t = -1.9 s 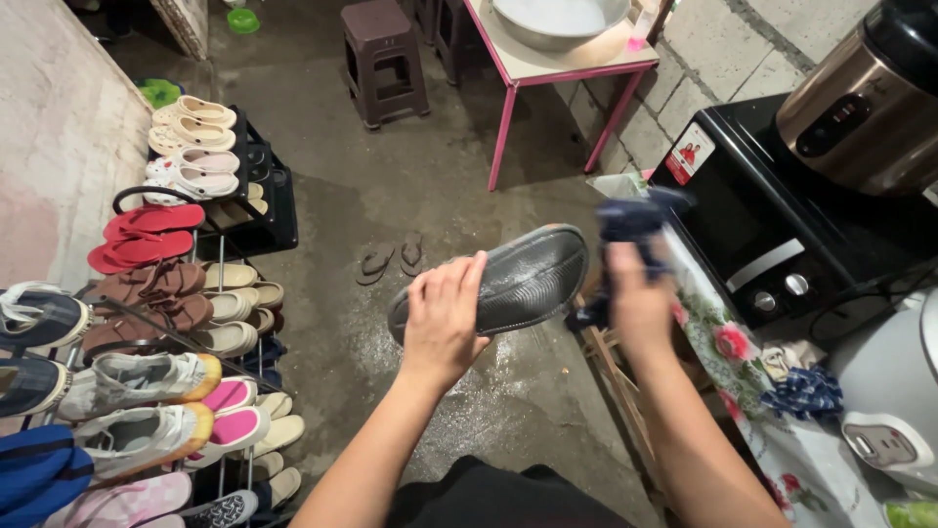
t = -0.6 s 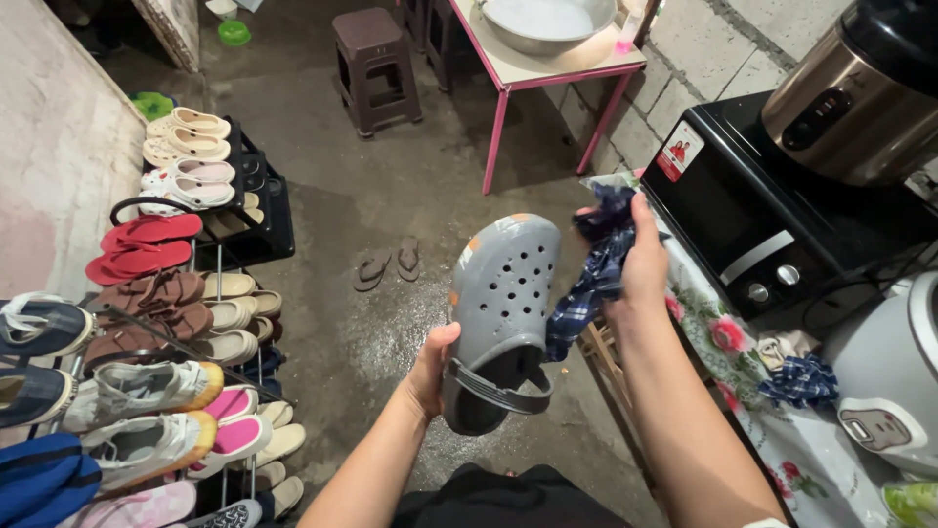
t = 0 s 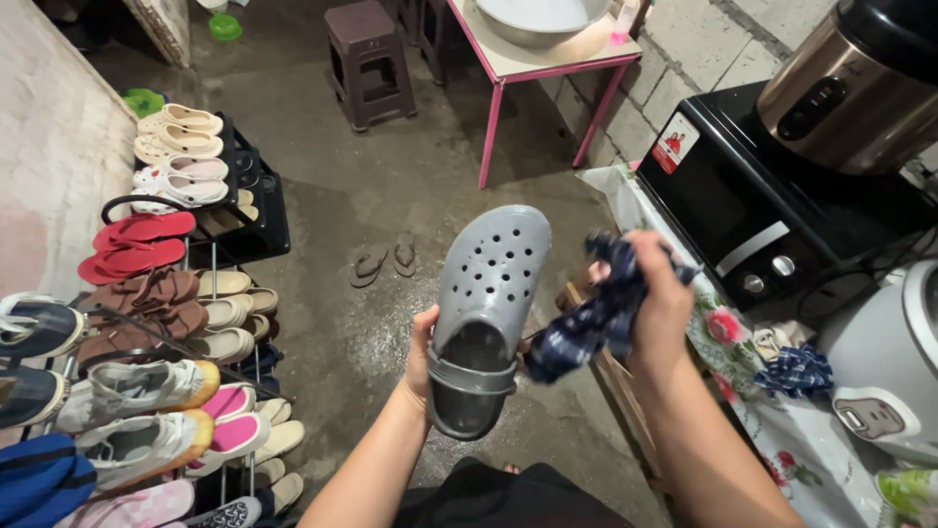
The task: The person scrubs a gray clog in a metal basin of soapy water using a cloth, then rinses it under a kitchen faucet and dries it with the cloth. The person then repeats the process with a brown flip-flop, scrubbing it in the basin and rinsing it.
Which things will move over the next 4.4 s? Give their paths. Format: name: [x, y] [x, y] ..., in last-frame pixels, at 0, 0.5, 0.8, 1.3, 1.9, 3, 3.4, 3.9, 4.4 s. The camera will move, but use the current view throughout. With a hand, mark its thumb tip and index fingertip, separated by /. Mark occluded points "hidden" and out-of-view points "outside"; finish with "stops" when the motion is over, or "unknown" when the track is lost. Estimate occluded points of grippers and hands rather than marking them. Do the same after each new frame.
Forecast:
gray clog: [487, 317] [483, 313] [495, 320] [500, 333] [504, 338] [457, 307] [511, 281] [484, 295] [485, 291]
dark blue plaid cloth: [604, 308] [557, 326] [595, 315] [539, 307] [551, 335] [551, 356] [544, 337] [575, 300] [487, 286]
left hand: [434, 301]/[517, 315] [434, 295]/[517, 306] [444, 301]/[531, 319] [461, 303]/[536, 329] [461, 312]/[534, 328] [400, 296]/[482, 307] [464, 305]/[445, 246] [453, 283]/[457, 250] [457, 277]/[463, 253]
right hand: [642, 241]/[626, 246] [524, 308]/[528, 309] [648, 219]/[616, 260] [504, 314]/[531, 289] [546, 302]/[562, 281] [519, 361]/[518, 347] [518, 326]/[542, 311] [570, 295]/[587, 264] [483, 323]/[473, 298]

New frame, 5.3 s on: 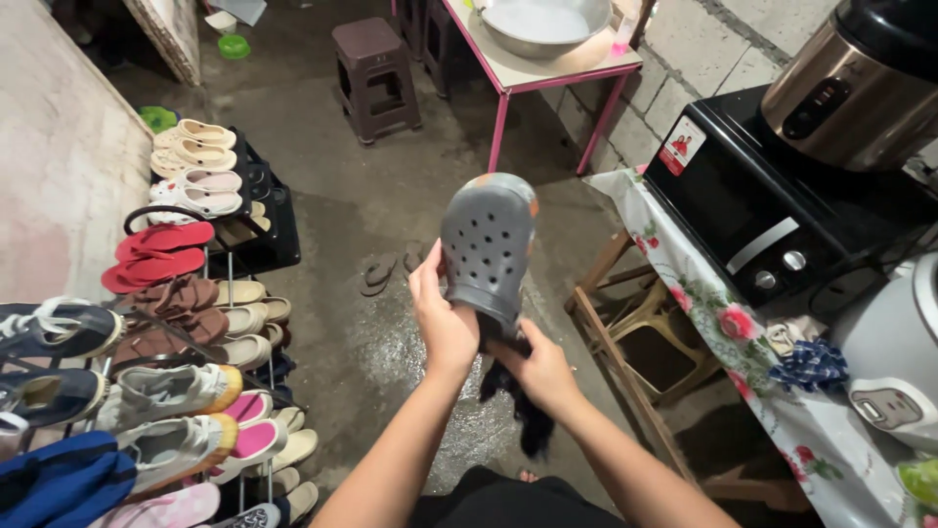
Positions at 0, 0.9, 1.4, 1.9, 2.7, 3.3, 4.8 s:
gray clog: [488, 261] [455, 154] [452, 122] [400, 52] outside outside outside
dark blue plaid cloth: [519, 396] [503, 261] [508, 208] [454, 123] [418, 36] outside outside
left hand: [465, 283]/[438, 243] [446, 210]/[409, 169] [456, 174]/[431, 158] [411, 95]/[386, 95] [378, 13]/[366, 18] outside [267, 11]/[252, 30]
right hand: [491, 347]/[499, 325] [481, 228]/[482, 210] [485, 171]/[485, 170] [437, 90]/[438, 95] [401, 9]/[403, 19] outside outside

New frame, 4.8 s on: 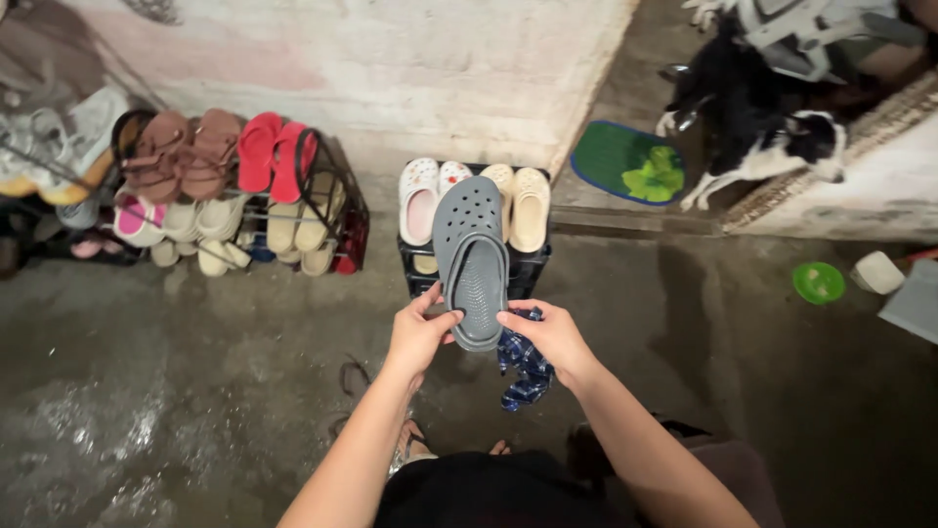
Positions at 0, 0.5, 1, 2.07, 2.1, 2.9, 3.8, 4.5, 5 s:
gray clog: [472, 263] [420, 264] [429, 297] [443, 301] [443, 300] [455, 287] [474, 285] [474, 285] hidden
dark blue plaid cloth: [523, 362] [477, 360] [473, 379] [453, 345] [451, 347] [474, 323] [411, 352] [404, 365] [427, 385]
brown flip-flop: [355, 381] [355, 381] [355, 381] [355, 381] [355, 381] [355, 381] [352, 376] [362, 356] [356, 371]
left hand: [460, 315]/[439, 284] [417, 317]/[408, 293] [426, 352]/[415, 337] [443, 320]/[428, 302] [442, 317]/[427, 299] [457, 287]/[453, 287] [340, 352]/[330, 348] [347, 352]/[343, 352] [339, 378]/[337, 382]
right hand: [501, 318]/[503, 311] [453, 321]/[459, 312] [451, 349]/[456, 347] [457, 328]/[462, 317] [455, 329]/[461, 315] [471, 297]/[485, 281] [416, 328]/[411, 329] [405, 342]/[400, 345] [422, 358]/[421, 365]

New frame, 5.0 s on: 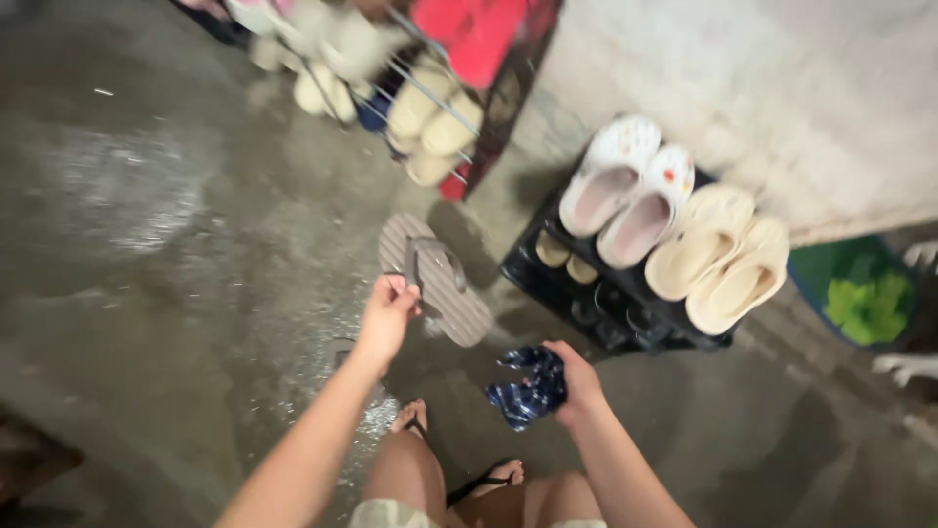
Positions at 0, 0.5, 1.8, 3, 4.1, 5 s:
dark blue plaid cloth: [531, 387] [499, 441] outside outside outside outside
brown flip-flop: [434, 280] outside outside hidden outside outside
left hand: [415, 286]/[408, 289] [290, 447]/[288, 447] outside outside outside outside
right hand: [549, 343]/[540, 351] [501, 383]/[494, 398] outside outside outside outside

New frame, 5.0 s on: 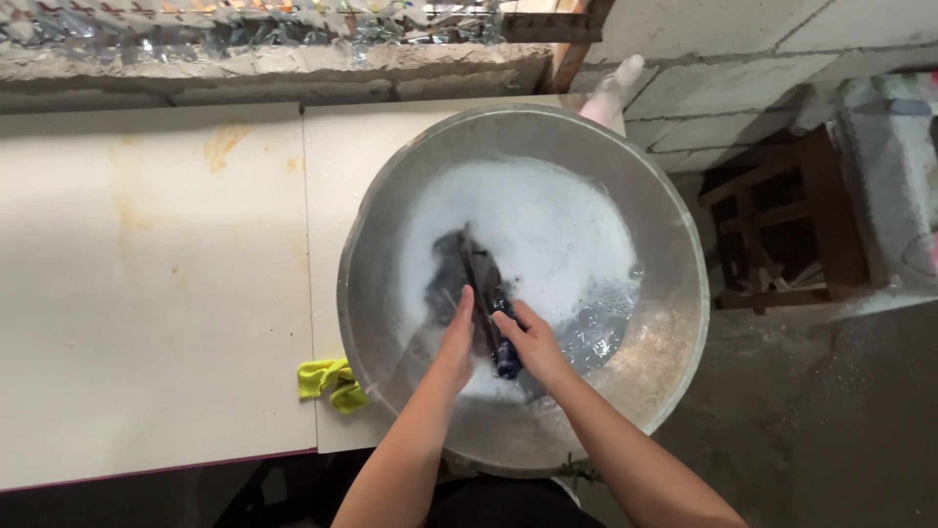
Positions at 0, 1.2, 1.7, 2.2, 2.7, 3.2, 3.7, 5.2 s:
dark blue plaid cloth: [506, 346] [485, 309] [488, 304] [488, 313] [484, 341] [524, 312] [520, 281] [552, 273]
brown flip-flop: [481, 290] [454, 276] [480, 264] [482, 261] [461, 267] [467, 281] [506, 271] [521, 327]
left hand: [461, 293]/[485, 298] [433, 274]/[472, 280] [453, 262]/[495, 274] [451, 261]/[496, 274] [425, 264]/[472, 271] [434, 269]/[479, 278] [476, 272]/[524, 277] [522, 309]/[513, 281]
right hand: [497, 317]/[496, 313] [490, 336]/[493, 298] [496, 313]/[493, 284] [491, 326]/[492, 296] [498, 348]/[488, 324] [533, 318]/[531, 289] [517, 296]/[527, 265] [548, 284]/[557, 257]

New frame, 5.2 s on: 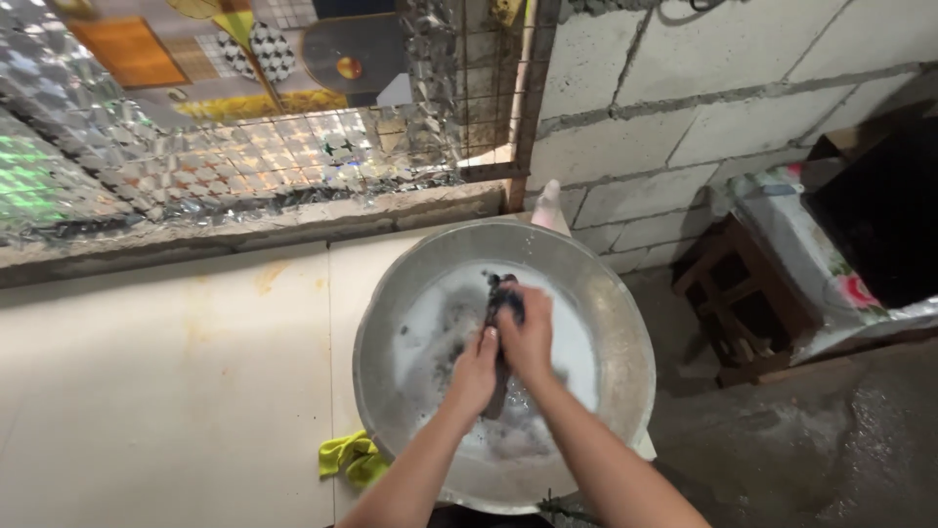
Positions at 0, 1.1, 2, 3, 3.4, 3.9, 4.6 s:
dark blue plaid cloth: [507, 301] [569, 344] [529, 335] [548, 339] [511, 392] [500, 308] [547, 339]
brown flip-flop: [497, 352] [475, 344] [489, 361] [451, 337] [440, 337] [485, 354] [467, 354]
left hand: [491, 332]/[488, 322] [471, 336]/[472, 328] [479, 351]/[471, 339] [434, 335]/[446, 336] [439, 348]/[455, 336] [478, 350]/[490, 356] [469, 336]/[486, 353]
right hand: [506, 309]/[508, 289] [566, 319]/[582, 320] [515, 343]/[529, 321] [558, 337]/[565, 322] [512, 377]/[511, 363] [498, 312]/[502, 291] [548, 348]/[551, 329]

